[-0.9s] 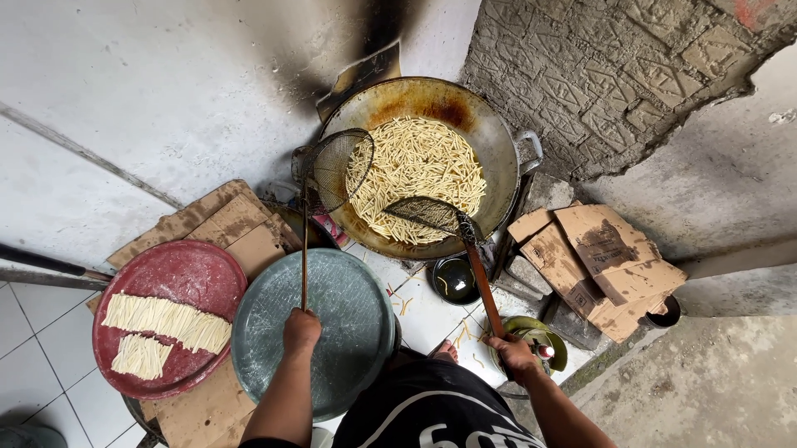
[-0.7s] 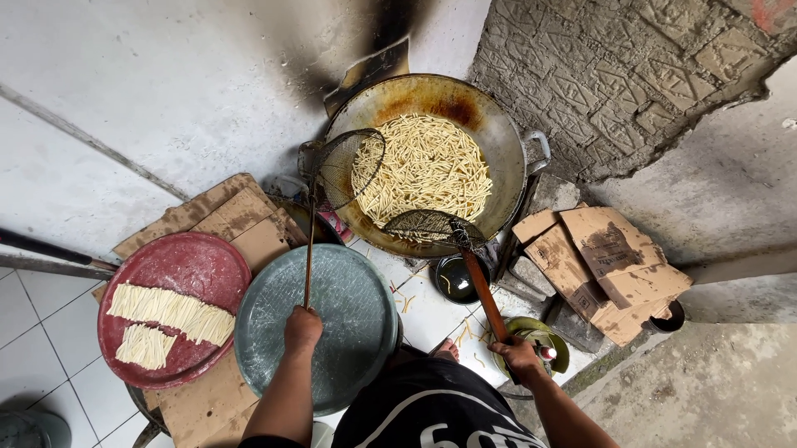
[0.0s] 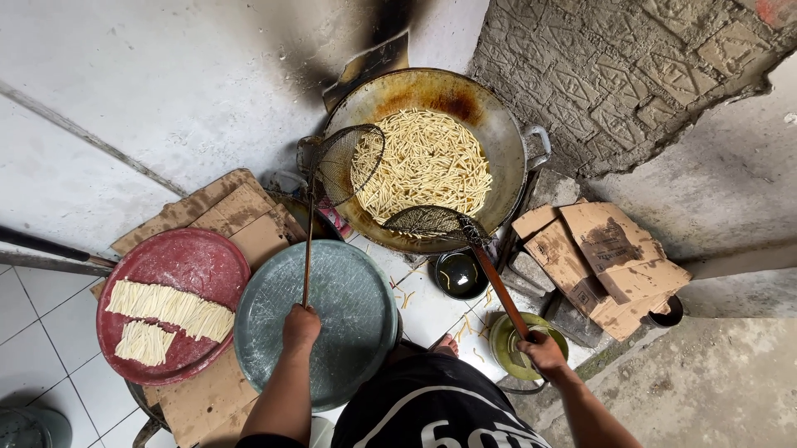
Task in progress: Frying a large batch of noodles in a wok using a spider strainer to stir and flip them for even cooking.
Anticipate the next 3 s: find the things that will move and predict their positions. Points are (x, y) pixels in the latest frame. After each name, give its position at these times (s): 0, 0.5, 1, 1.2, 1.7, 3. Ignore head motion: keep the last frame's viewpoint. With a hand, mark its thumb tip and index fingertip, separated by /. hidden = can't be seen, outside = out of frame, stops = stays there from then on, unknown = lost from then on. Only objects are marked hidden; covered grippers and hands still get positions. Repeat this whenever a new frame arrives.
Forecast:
wire spider strainer with dark handle: (336, 182) (339, 181) (339, 184) (338, 183) (346, 186) (362, 216)
left hand: (309, 305)/(307, 312) (309, 305)/(306, 312) (307, 306)/(303, 313) (305, 307)/(304, 315) (303, 309)/(301, 317) (295, 341)/(286, 335)
right hand: (516, 341)/(512, 336) (550, 336)/(547, 331) (532, 347)/(526, 339) (543, 339)/(525, 343) (525, 348)/(520, 345) (529, 350)/(522, 343)

